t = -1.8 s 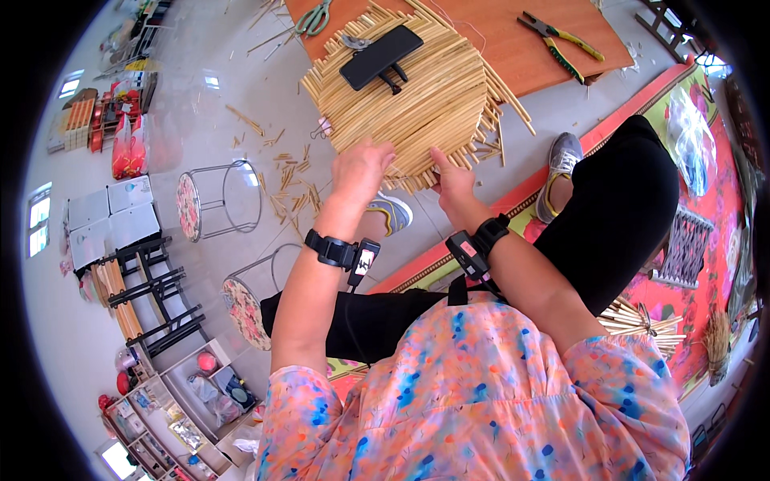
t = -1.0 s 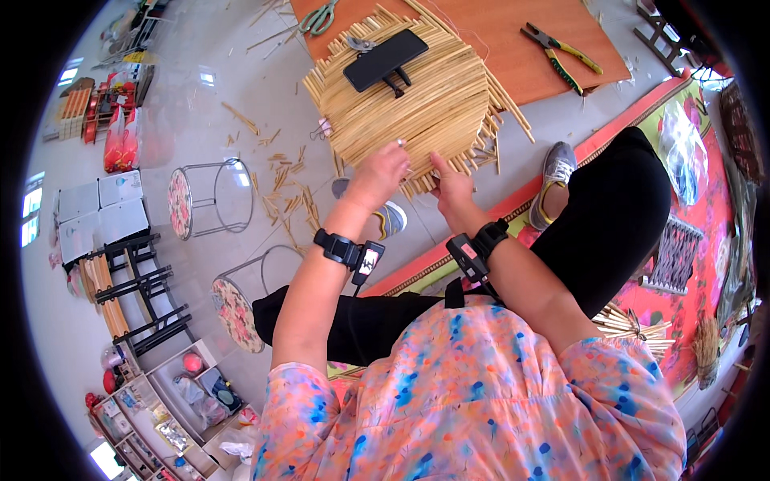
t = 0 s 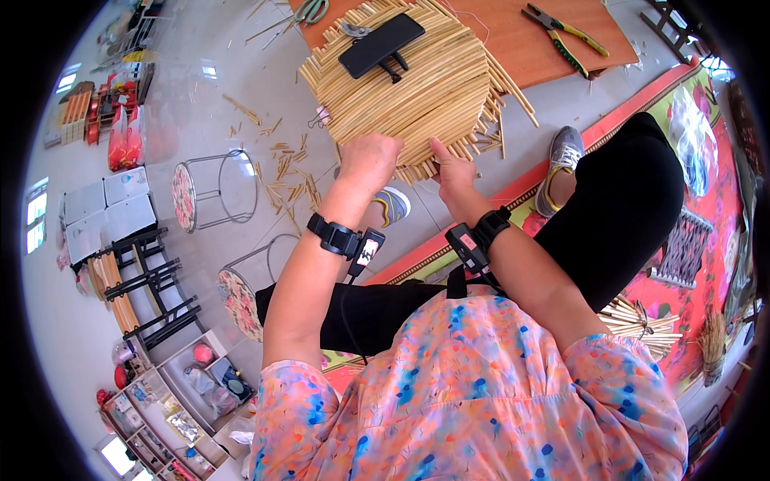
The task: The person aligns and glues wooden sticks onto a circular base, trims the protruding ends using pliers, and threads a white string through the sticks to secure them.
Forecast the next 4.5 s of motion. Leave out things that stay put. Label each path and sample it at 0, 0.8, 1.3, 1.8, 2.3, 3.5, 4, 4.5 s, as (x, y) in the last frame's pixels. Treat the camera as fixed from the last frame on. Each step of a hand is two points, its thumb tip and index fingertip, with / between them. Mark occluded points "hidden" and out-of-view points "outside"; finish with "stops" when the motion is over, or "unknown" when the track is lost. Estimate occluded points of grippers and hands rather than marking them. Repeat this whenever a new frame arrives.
left hand: (397, 150)/(396, 151) (394, 149)/(393, 151) (394, 148)/(393, 150) (400, 144)/(398, 147) (407, 146)/(406, 148) (415, 144)/(412, 142) (428, 146)/(421, 138) (433, 147)/(427, 136)

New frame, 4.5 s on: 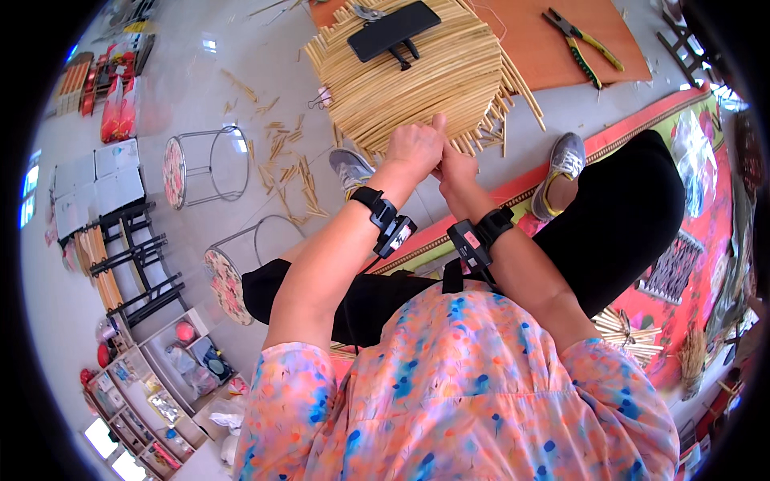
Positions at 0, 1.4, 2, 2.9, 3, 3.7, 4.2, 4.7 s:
yellow and green pliers: (579, 43) (579, 43) (579, 43) (565, 44) (566, 47) (348, 142) (385, 219) (433, 199)
left hand: (436, 139)/(431, 126) (456, 147)/(452, 129) (451, 180)/(447, 172) (564, 68)/(558, 62) (559, 66)/(557, 60) (270, 210)/(352, 162) (390, 251)/(397, 236) (435, 215)/(453, 195)
right hand: (437, 130)/(436, 143) (454, 122)/(455, 131) (450, 130)/(453, 135) (421, 161)/(420, 171) (421, 157)/(420, 168) (437, 123)/(439, 129) (452, 111)/(452, 116) (468, 99)/(462, 107)

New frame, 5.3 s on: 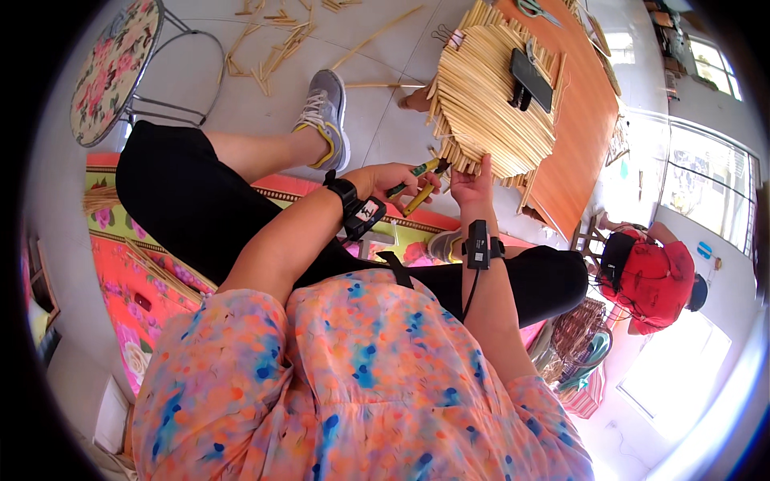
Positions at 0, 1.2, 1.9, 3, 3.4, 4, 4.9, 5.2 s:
yellow and green pliers: (422, 179) (425, 177) (420, 166) (419, 132) (426, 134) (425, 136) (375, 153) (376, 172)
white string: hidden hidden (444, 143) hidden hidden (448, 136) (444, 151) (480, 137)
left hand: (412, 195)/(436, 188) (416, 196)/(439, 186) (404, 192)/(411, 188) (414, 140)/(416, 138) (419, 143)/(425, 140) (408, 143)/(419, 141) (354, 158)/(368, 154) (352, 177)/(365, 173)

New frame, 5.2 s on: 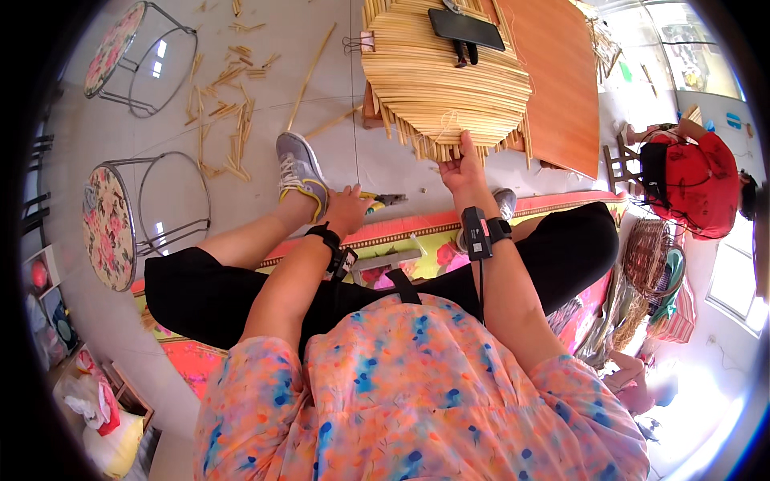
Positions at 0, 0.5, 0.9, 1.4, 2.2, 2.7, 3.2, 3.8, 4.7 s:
yellow and green pliers: (372, 201) (377, 225) (383, 224) (393, 223) stops
white string: (448, 123) (448, 123) (445, 126) (439, 125) (439, 126) (400, 152) (433, 140) hidden hidden
left hand: (357, 211)/(368, 202) (368, 227)/(370, 220) (432, 159)/(429, 143) (407, 180)/(407, 184) (414, 162)/(416, 164) (373, 191)/(367, 192) (395, 164)/(394, 155) (421, 134)/(415, 133) (422, 135)/(411, 134)
right hand: (465, 131)/(457, 133) (463, 131)/(452, 135) (461, 134)/(451, 139) (459, 131)/(449, 133) (455, 134)/(445, 137) (449, 133)/(438, 136) (448, 131)/(437, 135) (442, 132)/(433, 137) (439, 129)/(428, 139)

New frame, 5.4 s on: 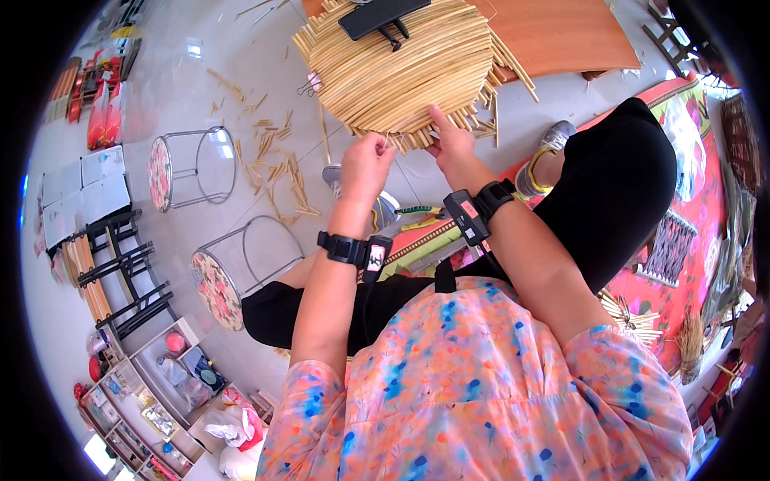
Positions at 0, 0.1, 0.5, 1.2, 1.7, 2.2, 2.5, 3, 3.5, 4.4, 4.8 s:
left hand: (393, 148)/(384, 147) (402, 146)/(390, 143) (398, 140)/(394, 145) (391, 136)/(385, 141) (386, 138)/(380, 142) (385, 143)/(378, 146) (376, 138)/(371, 141) (371, 109)/(365, 82) (468, 65)/(455, 26) (457, 78)/(450, 37) (458, 88)/(450, 50)
right hand: (429, 107)/(437, 116) (430, 107)/(436, 115) (432, 106)/(435, 114) (431, 107)/(437, 115) (432, 107)/(439, 115) (432, 107)/(439, 114) (432, 107)/(438, 114) (429, 110)/(433, 117) (423, 121)/(421, 125) stops

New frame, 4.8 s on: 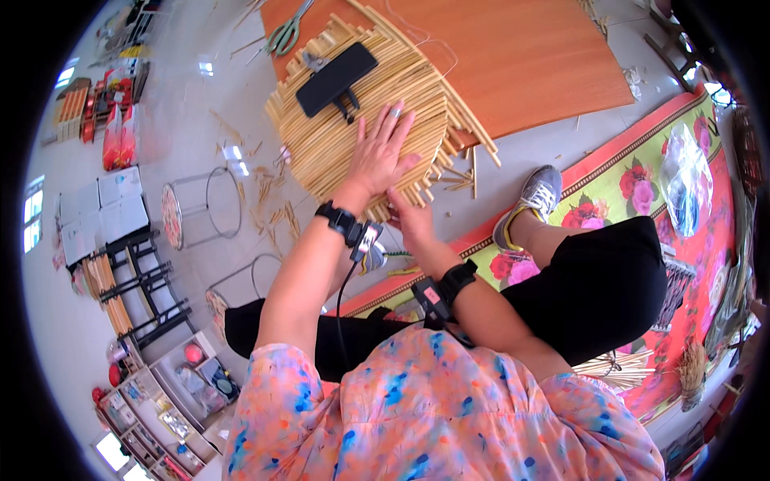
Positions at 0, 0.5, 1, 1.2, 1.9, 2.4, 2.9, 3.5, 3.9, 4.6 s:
white string: hidden hidden (359, 198) (357, 199) (341, 222) (397, 171) (406, 177) (402, 171) (410, 166) (410, 167)
left hand: (419, 155)/(410, 113) (315, 215)/(310, 202) (353, 200)/(351, 201) (349, 207)/(351, 207) (348, 274)/(346, 263) (382, 202)/(383, 192) (398, 195)/(395, 178) (398, 191)/(402, 178) (389, 192)/(391, 189) (404, 189)/(411, 191)
right hand: (389, 188)/(393, 188) (402, 181)/(408, 178) (405, 174)/(409, 175) (407, 173)/(410, 174) (404, 173)/(405, 176) (409, 170)/(412, 175) (408, 169)/(417, 174) (411, 163)/(423, 169) (419, 154)/(422, 166) (421, 154)/(421, 167)

